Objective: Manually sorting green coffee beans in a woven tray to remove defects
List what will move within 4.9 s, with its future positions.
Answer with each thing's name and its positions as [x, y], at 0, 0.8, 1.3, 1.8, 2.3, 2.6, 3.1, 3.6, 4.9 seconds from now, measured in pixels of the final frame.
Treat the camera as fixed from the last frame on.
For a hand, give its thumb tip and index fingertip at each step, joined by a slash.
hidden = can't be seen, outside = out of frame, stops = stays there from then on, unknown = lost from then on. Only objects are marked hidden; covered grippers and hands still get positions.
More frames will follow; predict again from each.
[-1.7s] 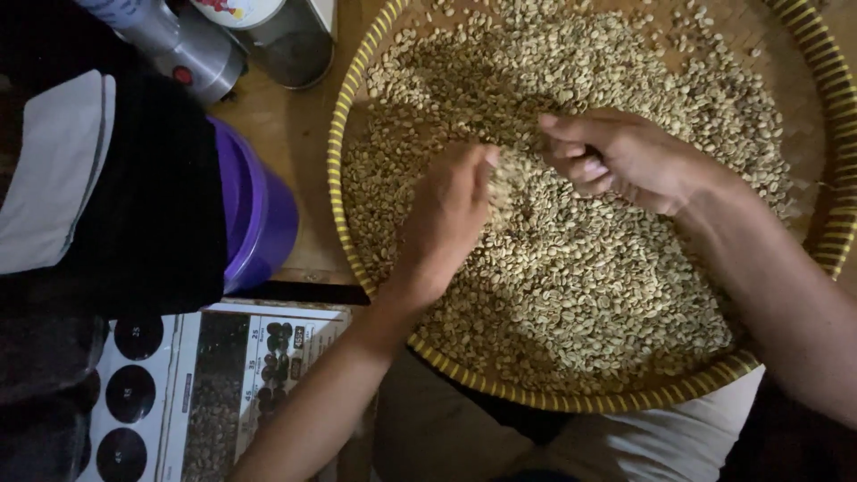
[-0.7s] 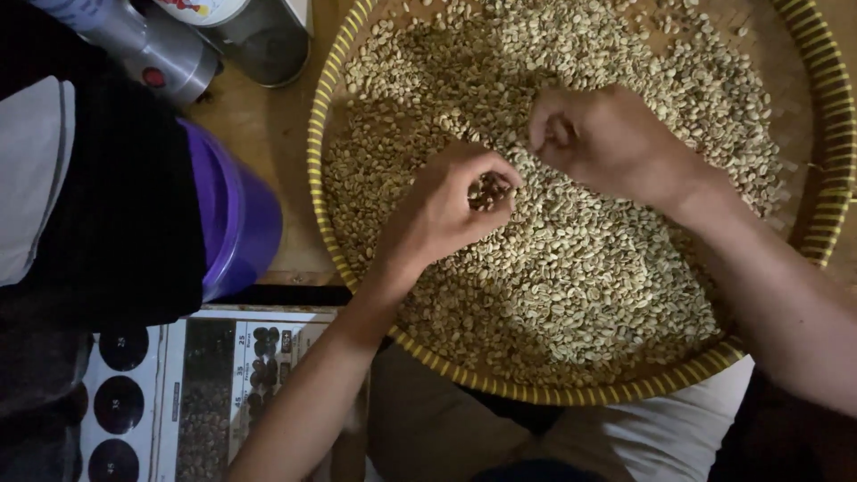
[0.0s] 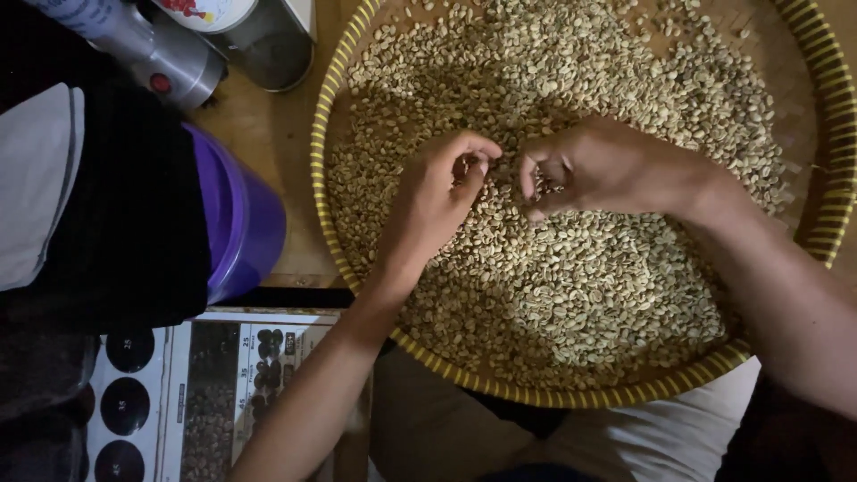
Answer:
left hand: [482, 173]/[492, 153] [469, 153]/[472, 141] [502, 182]/[499, 168] [515, 211]/[516, 204] [517, 208]/[514, 201] [506, 170]/[499, 163] [517, 187]/[512, 181] [521, 240]/[517, 222] [488, 164]/[488, 155]
right hand: [538, 210]/[530, 196] [513, 211]/[486, 184] [542, 144]/[536, 156] [557, 83]/[546, 125] [557, 91]/[529, 112] [527, 133]/[522, 154] [538, 129]/[530, 158] [539, 116]/[543, 147] [531, 140]/[527, 168]

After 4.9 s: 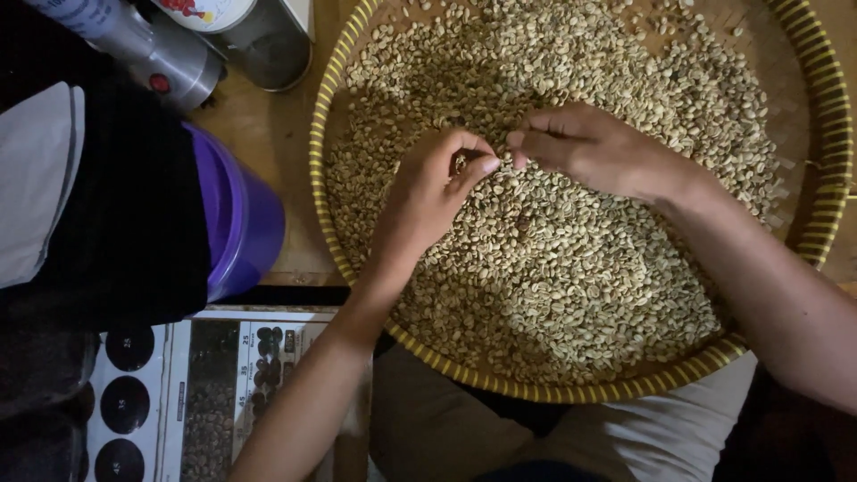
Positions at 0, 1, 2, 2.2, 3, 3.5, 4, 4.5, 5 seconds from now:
left hand: [485, 165]/[485, 155] [483, 171]/[475, 148] [463, 169]/[467, 151] [468, 165]/[472, 154] [453, 161]/[467, 155] [463, 171]/[470, 176] [471, 180]/[471, 170] [476, 172]/[469, 166] [498, 163]/[485, 148]
right hand: [528, 140]/[524, 168] [535, 139]/[522, 140] [519, 185]/[499, 166] [540, 136]/[514, 121] [537, 191]/[513, 186] [552, 148]/[535, 145] [559, 144]/[531, 151] [556, 146]/[528, 155] [518, 165]/[510, 151]

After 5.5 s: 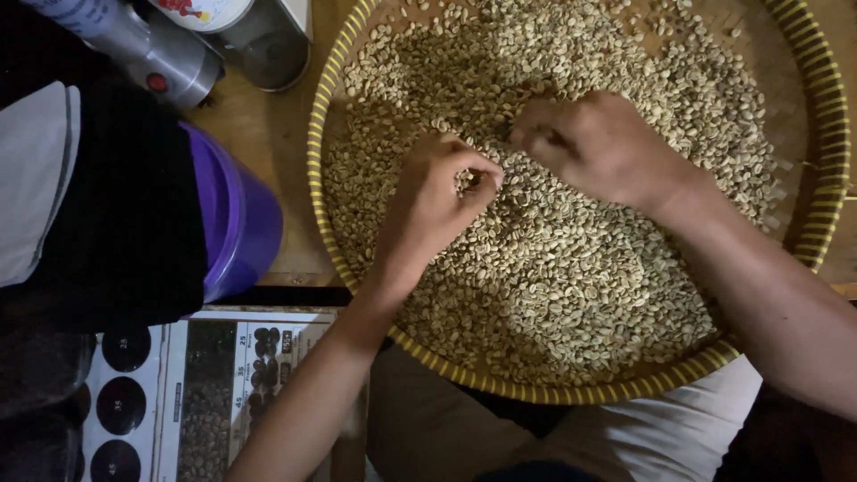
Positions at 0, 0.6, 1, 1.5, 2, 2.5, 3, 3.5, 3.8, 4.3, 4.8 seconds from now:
left hand: [496, 183]/[491, 178] [499, 194]/[499, 187] [499, 171]/[495, 166] [486, 166]/[495, 143] [491, 162]/[496, 139] [497, 165]/[504, 135] [498, 172]/[508, 145] [501, 172]/[504, 143] [493, 168]/[499, 144] [491, 164]/[498, 137] [476, 164]/[480, 140]
right hand: [532, 136]/[531, 151] [547, 110]/[555, 144] [551, 118]/[546, 151] [603, 26]/[592, 55] outside outside outside outside outside outside [507, 127]/[522, 32]

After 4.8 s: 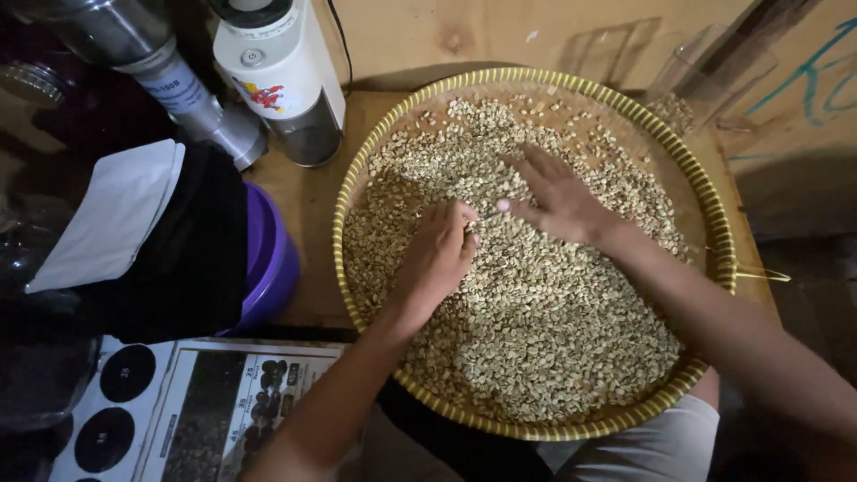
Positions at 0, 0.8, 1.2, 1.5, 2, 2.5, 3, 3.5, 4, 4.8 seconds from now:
pile of green coffee beans: [517, 262] [509, 261] [508, 253] [504, 254] [506, 263] [500, 264] [503, 249] [507, 257] stops
left hand: [466, 236]/[469, 219] [476, 208]/[450, 190] [509, 290]/[465, 179] [458, 254]/[480, 195] [449, 235]/[478, 212] [455, 245]/[457, 218] [454, 375]/[446, 237] [454, 309]/[459, 207] [445, 239]/[478, 207] [455, 227]/[457, 195]
right hand: [491, 204]/[497, 153] [506, 341]/[498, 237] [512, 263]/[489, 167] [507, 243]/[496, 187] [546, 233]/[490, 203] [540, 256]/[513, 230] [581, 358]/[567, 227] [546, 326]/[536, 203] [562, 256]/[522, 195] [486, 292]/[469, 229]

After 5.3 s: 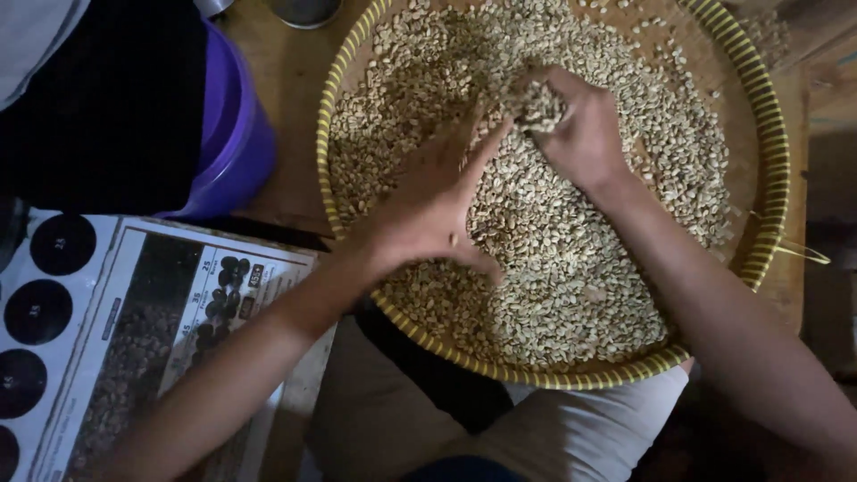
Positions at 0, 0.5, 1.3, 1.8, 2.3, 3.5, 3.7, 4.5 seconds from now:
left hand: [508, 276]/[506, 117] [482, 169]/[508, 132] [495, 121]/[498, 91] [499, 120]/[499, 86] [497, 136]/[493, 124] [495, 128]/[509, 106] [491, 133]/[505, 109] [495, 147]/[502, 130]
right hand: [550, 116]/[518, 83] [524, 106]/[521, 79] [541, 99]/[536, 116] [524, 126]/[527, 115] [544, 101]/[541, 118] [556, 111]/[558, 104] [545, 123]/[549, 117] [532, 220]/[532, 195]

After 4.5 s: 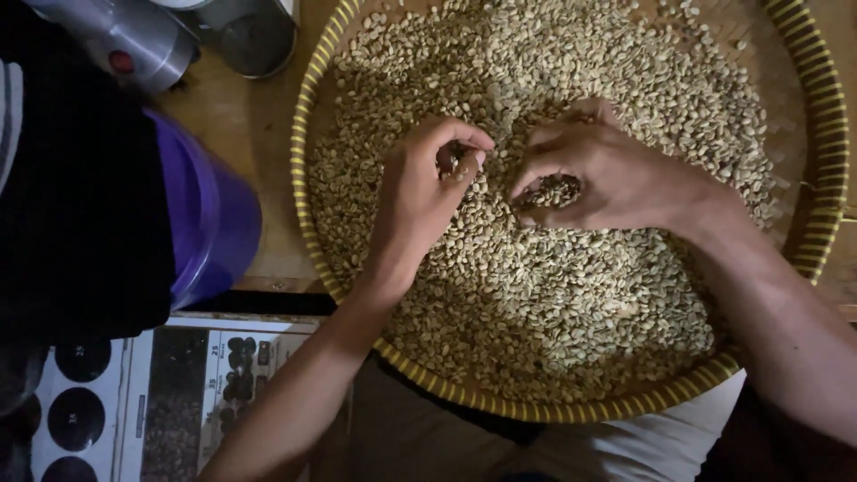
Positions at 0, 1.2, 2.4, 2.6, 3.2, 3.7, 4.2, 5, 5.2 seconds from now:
left hand: [478, 161]/[481, 144] [477, 154]/[477, 155] [484, 162]/[479, 156] [508, 191]/[500, 165] [501, 183]/[496, 156] [485, 166]/[493, 158] [481, 160]/[482, 147] [479, 156]/[477, 144] [478, 157]/[475, 143]
right hand: [531, 237]/[527, 208] [549, 139]/[538, 153] [531, 165]/[522, 167] [554, 142]/[532, 149] [555, 232]/[530, 212] [551, 209]/[539, 188] [549, 210]/[537, 186] [540, 190]/[522, 185] [533, 220]/[512, 207]

